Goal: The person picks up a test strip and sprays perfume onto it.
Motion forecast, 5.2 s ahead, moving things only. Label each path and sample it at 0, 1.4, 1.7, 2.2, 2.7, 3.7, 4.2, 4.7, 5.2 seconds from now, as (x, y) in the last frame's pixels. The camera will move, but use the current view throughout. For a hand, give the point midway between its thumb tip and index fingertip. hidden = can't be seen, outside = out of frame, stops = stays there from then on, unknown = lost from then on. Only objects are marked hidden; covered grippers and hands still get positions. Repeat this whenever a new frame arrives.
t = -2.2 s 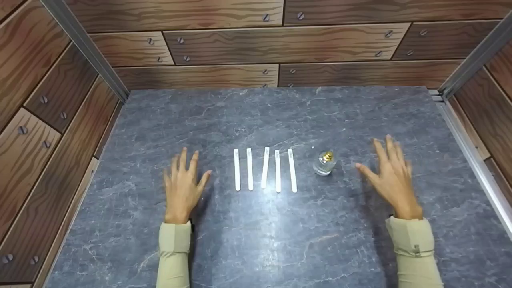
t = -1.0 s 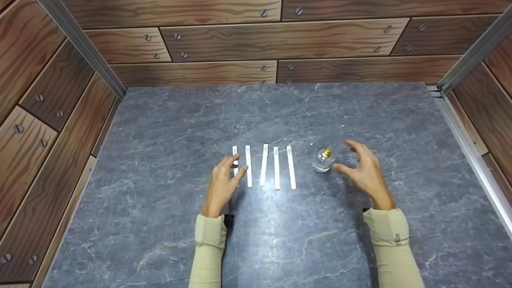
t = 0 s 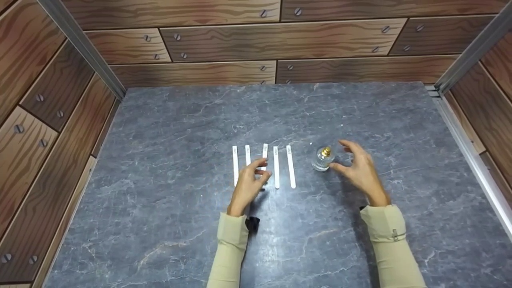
white paper test strip: (290, 166) (290, 166) (290, 166) (290, 166) (291, 164) (300, 164) (294, 159) (287, 157) (281, 156)
left hand: (277, 169) (292, 172) (295, 173) (297, 174) (296, 172) (298, 173) (300, 174) (294, 172) (288, 172)

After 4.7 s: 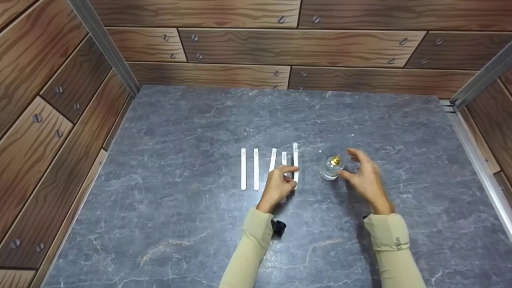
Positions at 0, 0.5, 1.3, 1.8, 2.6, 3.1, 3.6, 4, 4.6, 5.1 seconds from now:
white paper test strip: (296, 164) (290, 162) (286, 163) (285, 162) (282, 160) (281, 161) (283, 161) (286, 162) stops
left hand: (302, 179) (295, 179) (293, 178) (292, 176) (289, 176) (288, 177) (290, 176) (293, 176) stops
right hand: (349, 165) (344, 164) (340, 168) (337, 167) (337, 165) (338, 163) (343, 156) (345, 155) (338, 160) (338, 156)

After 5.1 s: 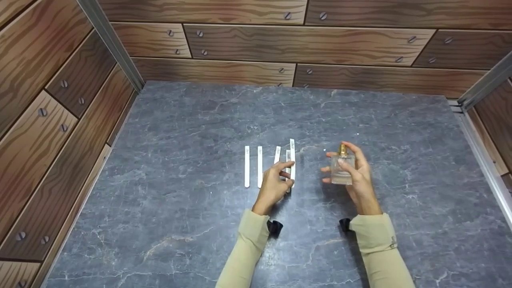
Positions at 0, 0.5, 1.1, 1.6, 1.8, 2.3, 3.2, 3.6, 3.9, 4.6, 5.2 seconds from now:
glass perfume bottle with gold nozzle: (342, 166) (338, 165) (338, 164) (340, 164) (342, 164) (345, 163) (349, 164) (350, 163) (353, 163) (356, 162) (358, 162)
white paper test strip: (293, 160) (295, 161) (298, 161) (297, 161) (297, 161) (298, 161) (297, 160) (296, 159) (297, 157) (299, 151) (304, 149)
left hand: (299, 175) (299, 177) (301, 178) (301, 177) (301, 177) (302, 177) (301, 175) (299, 174) (301, 172) (304, 167) (310, 165)
right hand: (343, 155) (334, 160) (336, 159) (338, 159) (340, 158) (344, 157) (348, 156) (349, 156) (351, 155) (355, 153) (356, 154)

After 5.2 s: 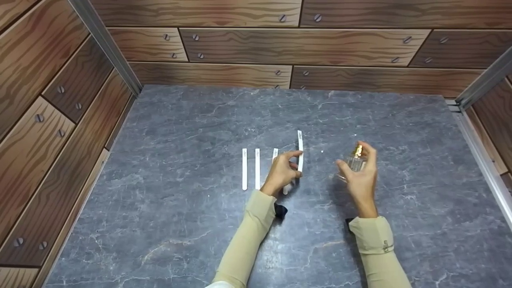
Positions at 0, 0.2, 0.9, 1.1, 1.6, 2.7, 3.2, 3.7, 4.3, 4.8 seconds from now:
white paper test strip: (301, 151) (302, 150) (307, 147) (308, 145) (308, 144) stops
left hand: (307, 167) (309, 165) (315, 159) (316, 159) (317, 157) (316, 154) (304, 155) (297, 160) (292, 167) (291, 172)

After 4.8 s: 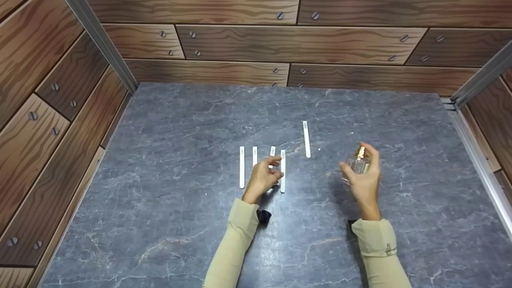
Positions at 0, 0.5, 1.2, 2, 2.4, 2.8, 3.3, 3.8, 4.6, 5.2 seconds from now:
white paper test strip: (282, 171) (282, 171) (282, 171) (282, 171) (282, 171) (282, 169) (285, 164) (293, 165) (287, 160) (291, 158)

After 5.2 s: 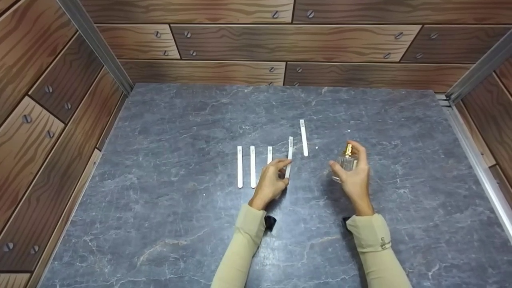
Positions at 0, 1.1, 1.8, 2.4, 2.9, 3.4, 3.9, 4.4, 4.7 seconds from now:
white paper test strip: (289, 158) (288, 156) (288, 155) (288, 153) (290, 151) (290, 149) (291, 149) (292, 149) (296, 151)
left hand: (295, 172) (293, 171) (294, 169) (293, 169) (297, 166) (298, 164) (299, 163) stops

